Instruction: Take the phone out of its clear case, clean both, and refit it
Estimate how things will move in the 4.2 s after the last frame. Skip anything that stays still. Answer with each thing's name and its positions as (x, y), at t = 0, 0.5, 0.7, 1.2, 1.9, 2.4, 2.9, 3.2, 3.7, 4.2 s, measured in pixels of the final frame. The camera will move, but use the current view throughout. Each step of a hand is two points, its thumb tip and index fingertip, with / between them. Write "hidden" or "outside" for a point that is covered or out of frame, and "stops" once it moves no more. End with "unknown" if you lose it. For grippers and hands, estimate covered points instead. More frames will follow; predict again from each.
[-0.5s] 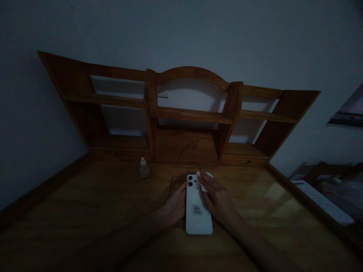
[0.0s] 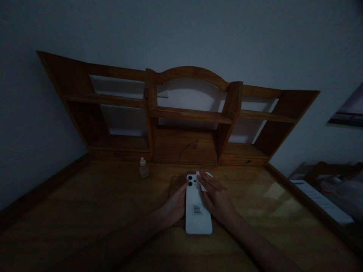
white cleaning wipe: (205, 181) (205, 179) (205, 179) (203, 178) (198, 179) (196, 183) (195, 183) (196, 183) (202, 184) (206, 185)
right hand: (205, 192)/(197, 176) (206, 191)/(198, 175) (205, 190)/(197, 174) (204, 190)/(198, 173) (199, 193)/(191, 178) (196, 198)/(187, 187) (196, 200)/(188, 192) (198, 202)/(188, 192) (206, 193)/(196, 191) (209, 188)/(201, 184)

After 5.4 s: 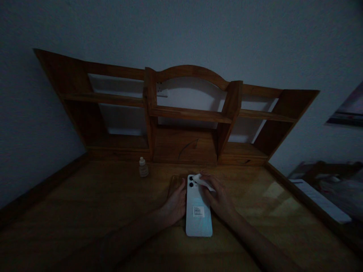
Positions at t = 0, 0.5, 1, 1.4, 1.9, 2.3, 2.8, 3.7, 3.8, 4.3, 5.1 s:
white cleaning wipe: (202, 181) (202, 180) (201, 180) (200, 180) (197, 182) (194, 185) (192, 199) (206, 213) (212, 206) (213, 174) (208, 178)
left hand: (187, 180)/(201, 188) (187, 180)/(202, 188) (193, 183)/(203, 189) (194, 185)/(202, 191) (191, 187)/(199, 190) (190, 184)/(199, 189) stops
right hand: (204, 188)/(201, 179) (206, 187)/(200, 178) (205, 188)/(199, 178) (204, 193)/(196, 178) (200, 196)/(191, 179) (201, 201)/(188, 185) (197, 211)/(185, 207) (207, 205)/(204, 214) (209, 195)/(210, 208) (220, 176)/(213, 170) (212, 181)/(203, 172)

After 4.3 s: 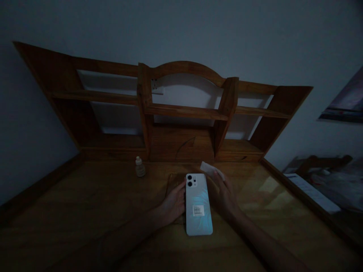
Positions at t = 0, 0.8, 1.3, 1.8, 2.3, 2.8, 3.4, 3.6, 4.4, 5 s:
white cleaning wipe: (210, 171) (206, 175) (205, 176) (205, 176) (205, 176) (204, 177) (197, 178) (195, 179) (193, 182) (194, 186)
right hand: (217, 173)/(210, 167) (209, 178)/(201, 170) (209, 179)/(202, 168) (208, 179)/(201, 168) (208, 180)/(201, 170) (207, 181)/(199, 171) (201, 188)/(193, 175) (199, 191)/(191, 176) (195, 196)/(185, 184) (199, 194)/(189, 189)

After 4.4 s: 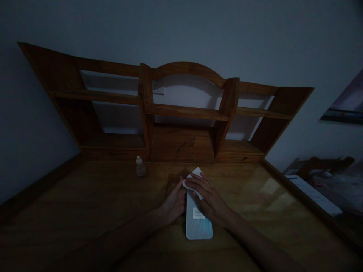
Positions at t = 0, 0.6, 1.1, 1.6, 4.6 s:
light blue smartphone: (199, 208) (199, 206) (198, 205) (196, 204) (196, 197)
white cleaning wipe: (193, 182) (194, 187) (199, 185) (211, 179) (206, 173)
left hand: (183, 178)/(197, 190) (183, 177)/(199, 187) (184, 178)/(200, 186) (183, 179)/(196, 186) (185, 175)/(198, 182)
right hand: (195, 196)/(185, 184) (199, 194)/(189, 189) (203, 189)/(196, 184) (217, 176)/(209, 174) (207, 182)/(201, 170)

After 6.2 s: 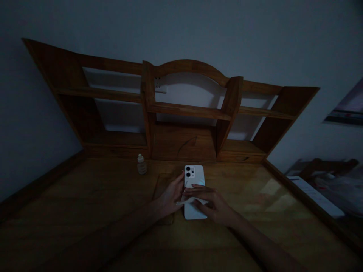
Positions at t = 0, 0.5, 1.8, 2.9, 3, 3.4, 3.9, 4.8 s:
white cleaning wipe: (191, 197) (192, 198) (196, 187) (196, 189) (196, 189) (195, 189) (194, 190) (193, 191)
left hand: (189, 174)/(198, 180) (194, 185)/(196, 186) (190, 182)/(194, 183) (190, 184)/(196, 184) (190, 185)/(196, 185) (191, 184)/(196, 185) (190, 182)/(196, 183) unknown
right hand: (194, 204)/(184, 197) (196, 206)/(187, 201) (203, 195)/(192, 196) (201, 200)/(191, 200) (201, 199)/(191, 200) (200, 199)/(190, 200) (200, 201)/(188, 194) (200, 200)/(188, 189)

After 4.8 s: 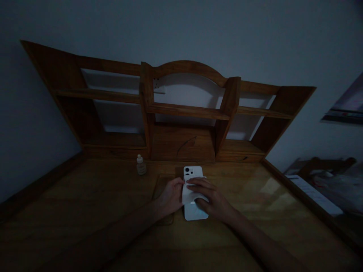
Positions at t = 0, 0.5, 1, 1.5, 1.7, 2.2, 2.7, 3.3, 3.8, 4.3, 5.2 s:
white cleaning wipe: (192, 191) (193, 191) (194, 190) (195, 190) (194, 190) (193, 190) (194, 190) (195, 190) (200, 177) (197, 174) (201, 170)
right hand: (199, 200)/(187, 189) (201, 198)/(188, 192) (202, 197)/(190, 193) (207, 200)/(191, 194) (207, 199)/(192, 192) (206, 199)/(188, 188) (205, 198)/(190, 188) (204, 197)/(192, 190) (209, 187)/(198, 178) (201, 186)/(197, 171) (208, 181)/(203, 168)

